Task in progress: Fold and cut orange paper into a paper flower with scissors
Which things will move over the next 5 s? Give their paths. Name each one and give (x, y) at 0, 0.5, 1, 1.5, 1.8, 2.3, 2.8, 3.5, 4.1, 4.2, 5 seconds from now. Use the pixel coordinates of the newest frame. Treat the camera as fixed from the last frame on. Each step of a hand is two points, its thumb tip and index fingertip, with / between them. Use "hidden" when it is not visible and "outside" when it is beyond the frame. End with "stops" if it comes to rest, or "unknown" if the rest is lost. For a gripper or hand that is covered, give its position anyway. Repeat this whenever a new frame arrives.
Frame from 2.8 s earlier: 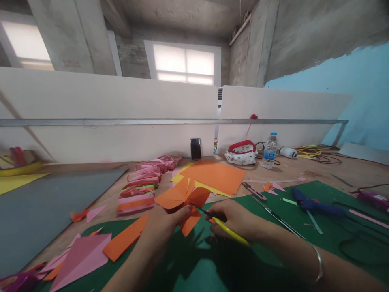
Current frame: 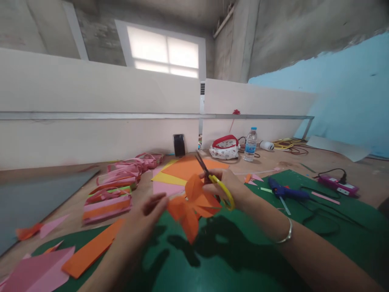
orange paper flower: (193, 206) (185, 195) (172, 202) (161, 200) (143, 195) (157, 195) (161, 196) (162, 197) (163, 196) (165, 196) (168, 198)
yellow-handled scissors: (213, 179) (213, 185) (203, 197) (202, 200) (200, 209) (195, 216) (195, 217) stops
left hand: (171, 197)/(169, 195) (192, 207)/(199, 203) (178, 205)/(176, 200) (177, 205)/(171, 200) (154, 195)/(146, 196) (167, 197)/(166, 196) (169, 198)/(168, 195) (170, 198)/(169, 196) (170, 198)/(169, 195) (171, 199)/(170, 194) (174, 202)/(174, 196)
right hand: (204, 190)/(200, 180) (198, 185)/(202, 175) (185, 202)/(190, 196) (184, 203)/(187, 196) (189, 220)/(191, 220) (183, 227)/(187, 232) (182, 229)/(189, 233) (181, 230)/(189, 234) (180, 231)/(189, 234) (180, 230)/(188, 233) (185, 226)/(189, 233)

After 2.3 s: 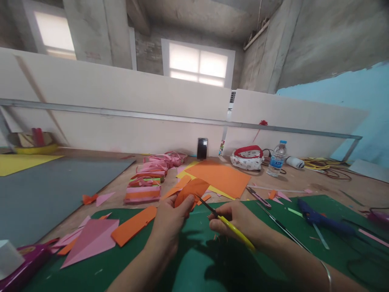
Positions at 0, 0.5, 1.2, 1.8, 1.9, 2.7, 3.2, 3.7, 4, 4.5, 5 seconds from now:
orange paper flower: (190, 191) (192, 193) (193, 194) (194, 193) (196, 194) (198, 196) (201, 198) stops
left hand: (198, 195)/(195, 194) (201, 196)/(197, 193) (201, 196)/(197, 194) (202, 197)/(197, 194) (202, 197)/(199, 193) (204, 201)/(202, 195) (211, 205)/(207, 194) (212, 206)/(207, 195) (211, 206)/(208, 197) (211, 206)/(207, 197) (214, 210)/(212, 195)
right hand: (211, 227)/(213, 233) (210, 229)/(215, 235) (208, 230)/(214, 236) (207, 230)/(213, 235) (207, 229)/(213, 235) (211, 227)/(213, 235) (213, 227)/(213, 229) (211, 225)/(216, 231) (210, 226)/(217, 231) (211, 225)/(218, 231) (212, 230)/(200, 217)

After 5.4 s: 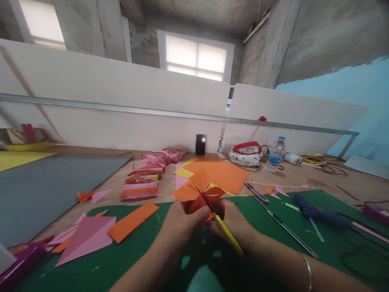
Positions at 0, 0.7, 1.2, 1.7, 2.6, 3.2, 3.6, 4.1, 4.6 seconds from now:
left hand: (212, 208)/(212, 194) (208, 202)/(207, 193) (209, 202)/(205, 191) (206, 201)/(204, 193) (199, 194)/(198, 190) (198, 194)/(196, 190) (198, 194)/(197, 190) (199, 194)/(195, 189) (198, 196)/(196, 193)
right hand: (198, 228)/(195, 207) (203, 224)/(199, 207) (207, 222)/(203, 213) (209, 223)/(204, 214) (213, 224)/(211, 222) (214, 225)/(210, 222) (213, 224)/(213, 222) (209, 223)/(211, 223) (209, 223)/(211, 224)

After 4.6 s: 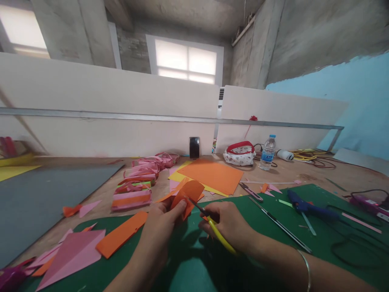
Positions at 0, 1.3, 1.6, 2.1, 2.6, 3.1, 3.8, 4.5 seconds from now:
left hand: (190, 201)/(189, 198) (197, 204)/(194, 198) (197, 204)/(192, 195) (196, 202)/(189, 193) (197, 203)/(189, 195) (200, 206)/(194, 202) stops
right hand: (203, 228)/(205, 228) (205, 225)/(204, 227) (207, 227)/(203, 224) (208, 227)/(205, 226) (207, 230)/(201, 223) (206, 227)/(201, 219) (204, 220)/(202, 217) (204, 220)/(209, 225)

